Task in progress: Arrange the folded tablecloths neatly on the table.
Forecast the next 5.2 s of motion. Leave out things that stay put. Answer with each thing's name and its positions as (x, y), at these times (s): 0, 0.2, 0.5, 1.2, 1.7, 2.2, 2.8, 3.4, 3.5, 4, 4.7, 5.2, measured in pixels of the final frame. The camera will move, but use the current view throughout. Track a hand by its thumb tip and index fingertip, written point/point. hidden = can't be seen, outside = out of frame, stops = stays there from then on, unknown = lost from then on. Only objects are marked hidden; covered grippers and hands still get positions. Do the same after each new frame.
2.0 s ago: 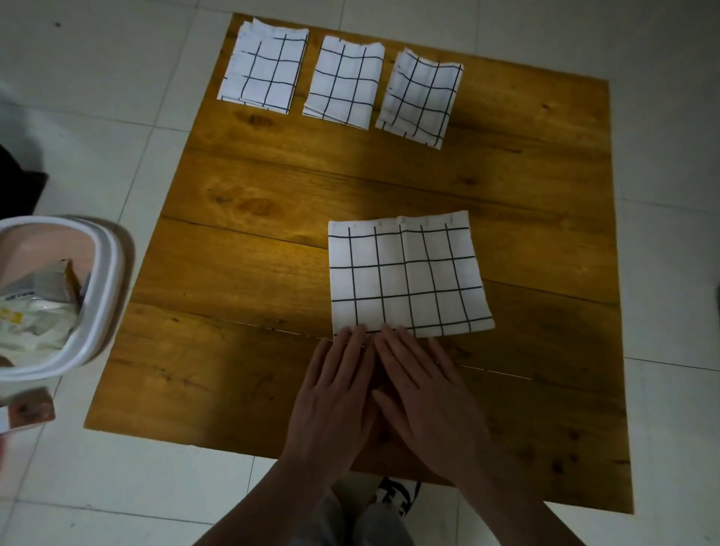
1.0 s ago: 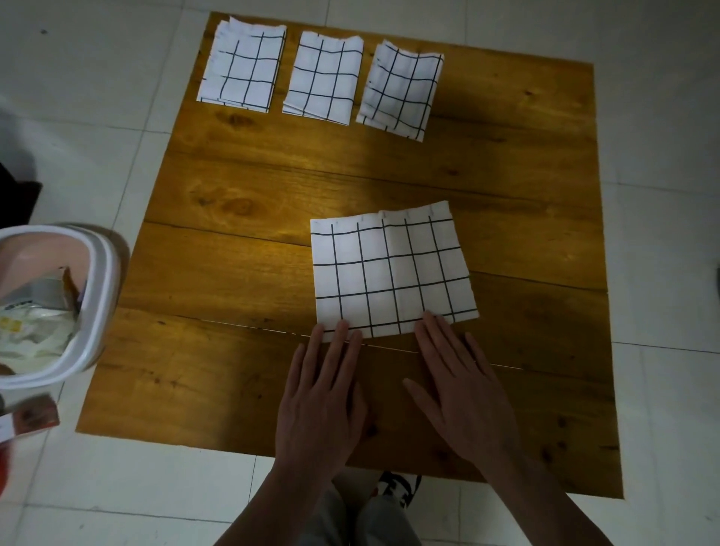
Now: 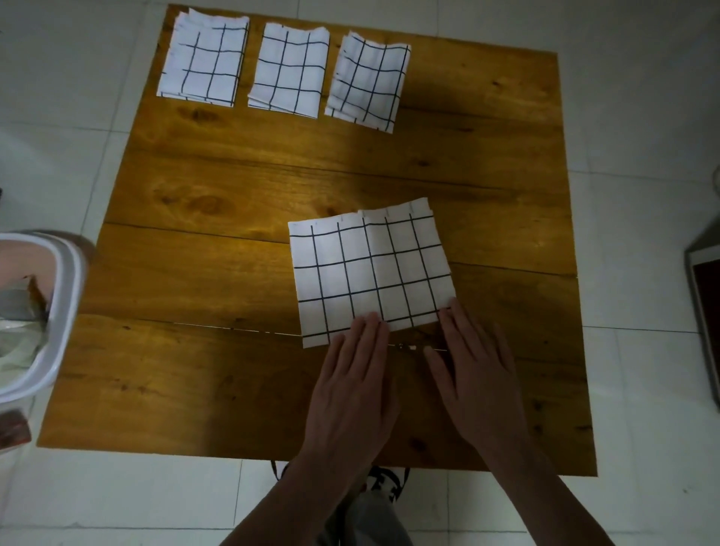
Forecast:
white grid-patterned tablecloth: (371, 271) (392, 281) (395, 286) (396, 286) (365, 292) (349, 291) (353, 295) (369, 291) (373, 288) (379, 293) stops
left hand: (394, 379)/(379, 326) (419, 384)/(398, 335) (423, 397)/(403, 341) (421, 393)/(404, 340) (355, 383)/(336, 335) (343, 385)/(328, 339) (353, 392)/(344, 342) (325, 360)/(313, 316) (338, 368)/(329, 323) (354, 376)/(344, 329) (346, 377)/(340, 330) (345, 379)/(341, 331)
right hand: (430, 347)/(445, 311) (451, 339)/(476, 308) (457, 323)/(486, 308) (451, 310)/(455, 313) (404, 325)/(414, 291) (333, 342)/(333, 308) (346, 329)/(349, 294) (377, 335)/(386, 299) (368, 339)/(386, 299) (350, 367)/(354, 323) (370, 378)/(381, 324) (411, 372)/(433, 323)

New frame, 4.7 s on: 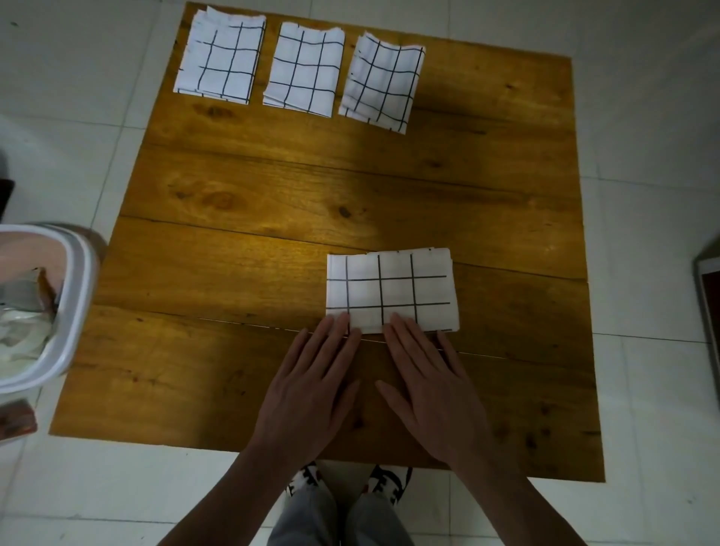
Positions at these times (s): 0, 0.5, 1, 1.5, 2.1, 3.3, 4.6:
white grid-patterned tablecloth: (391, 292) (392, 291) (391, 292) (391, 292) (399, 300) (523, 328) hidden
left hand: (355, 375)/(351, 329) (354, 378)/(351, 329) (363, 384)/(347, 329) (352, 348)/(343, 326) (355, 319)/(336, 282) (451, 306)/(470, 317) unknown
right hand: (380, 377)/(392, 324) (421, 373)/(443, 324) (424, 365)/(443, 323) (431, 344)/(439, 328) (402, 293)/(409, 245) (524, 349)/(540, 305) unknown

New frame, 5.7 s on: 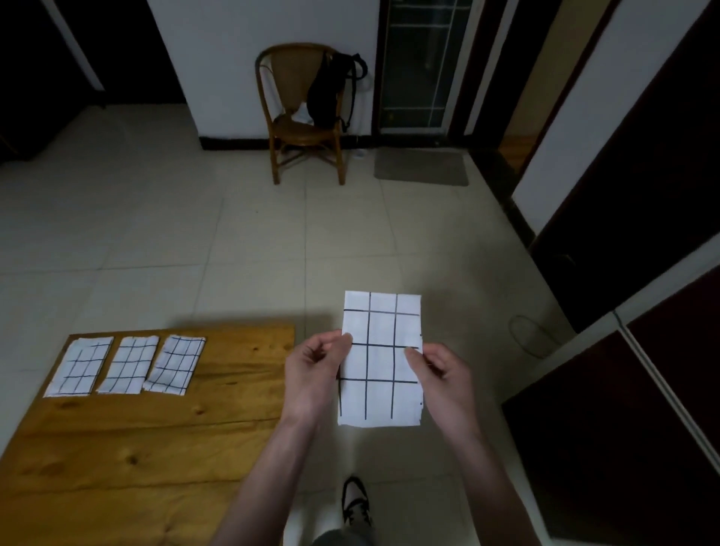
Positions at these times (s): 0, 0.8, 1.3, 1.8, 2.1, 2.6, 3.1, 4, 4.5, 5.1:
white grid-patterned tablecloth: (381, 358) (355, 215) (339, 154) (273, 149) (212, 140) (123, 161) (45, 205) (173, 294) (216, 344) (230, 361)
left hand: (347, 340)/(349, 340) (327, 209)/(330, 212) (314, 148)/(317, 151) (247, 149)/(251, 151) (185, 142)/(189, 144) (98, 169)/(100, 172) (37, 223)/(33, 221) (196, 298)/(189, 302) (237, 343)/(234, 348) (249, 357)/(250, 370)
right hand: (409, 354)/(407, 359) (374, 207)/(374, 210) (352, 145)/(353, 149) (281, 134)/(284, 139) (217, 127)/(222, 130) (121, 147)/(128, 150) (27, 194)/(36, 196) (151, 296)/(149, 300) (198, 342)/(198, 347) (213, 361)/(210, 368)

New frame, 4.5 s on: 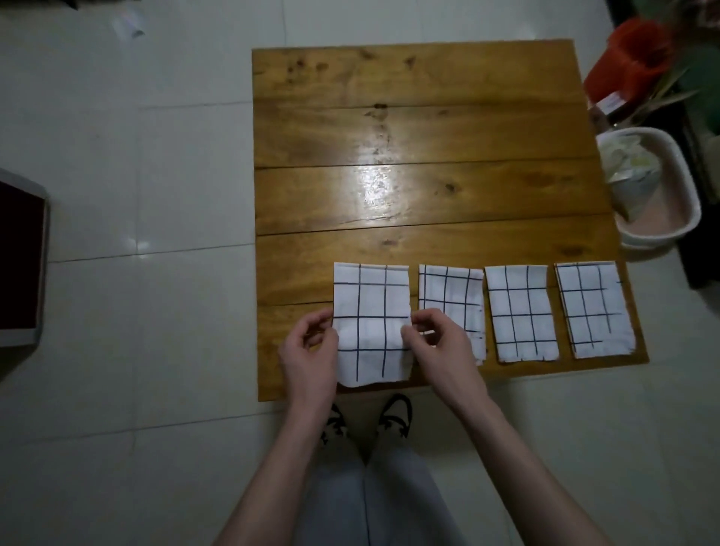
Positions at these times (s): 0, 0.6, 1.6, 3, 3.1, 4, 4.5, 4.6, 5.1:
left hand: (332, 328)/(332, 311) (331, 328)/(326, 307) (257, 429)/(228, 258) unknown
right hand: (408, 325)/(406, 319) (389, 317)/(393, 309) outside/(583, 350) unknown

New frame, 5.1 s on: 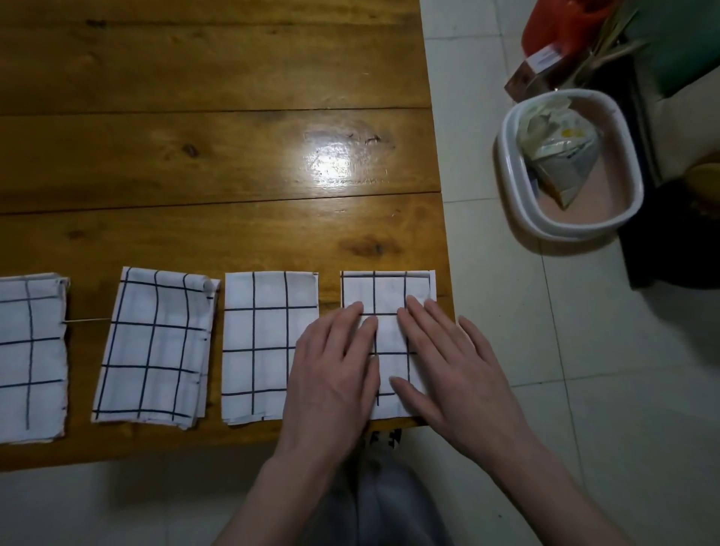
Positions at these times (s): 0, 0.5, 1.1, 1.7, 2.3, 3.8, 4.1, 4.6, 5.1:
white grid-patterned tablecloth: (270, 346) (270, 346) (270, 346) (280, 348) (290, 340) stops
white grid-patterned tablecloth: (156, 346) (156, 346) (156, 346) (156, 346) (156, 346) (151, 349) (159, 352) (161, 351) (167, 375)
left hand: (369, 361)/(366, 322) (376, 354)/(372, 314) (307, 354)/(304, 313) (266, 378)/(257, 334) (274, 369)/(266, 326) (150, 351)/(136, 309) (142, 365)/(136, 323) (141, 381)/(131, 327) (153, 405)/(144, 349)
right hand: (396, 373)/(407, 309) (406, 365)/(413, 304) (342, 380)/(348, 320) (281, 386)/(288, 332) (293, 372)/(298, 318) (190, 386)/(190, 321) (170, 367)/(179, 299) (165, 369)/(177, 302) (170, 410)/(190, 340)

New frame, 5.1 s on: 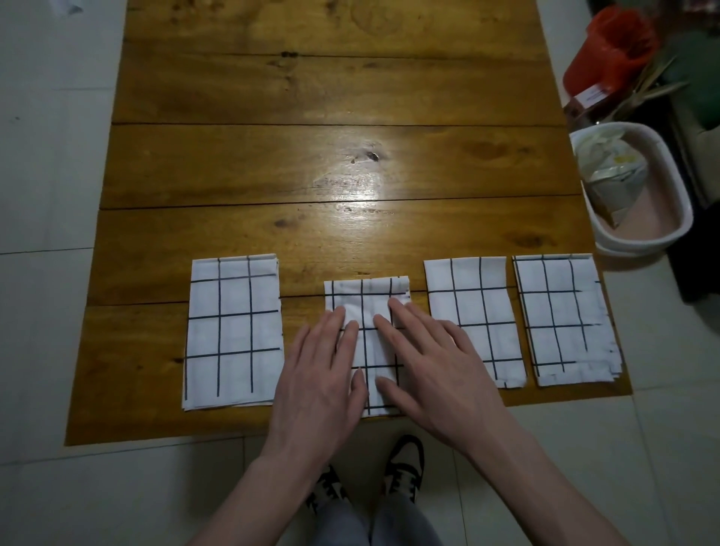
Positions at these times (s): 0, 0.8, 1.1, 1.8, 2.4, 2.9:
white grid-patterned tablecloth: (234, 330) (234, 330) (234, 330) (236, 329) (264, 346) (265, 338)
white grid-patterned tablecloth: (369, 346) (376, 329) stops
left hand: (356, 373)/(347, 322) (362, 355)/(355, 306) (364, 350)/(352, 303) (224, 350)/(215, 305) (258, 369)/(248, 320) (263, 353)/(248, 307)
right hand: (380, 376)/(386, 315) (385, 355)/(387, 296) (382, 355)/(386, 296) (260, 362)/(261, 304) (275, 380)/(279, 323) (270, 366)/(280, 308)

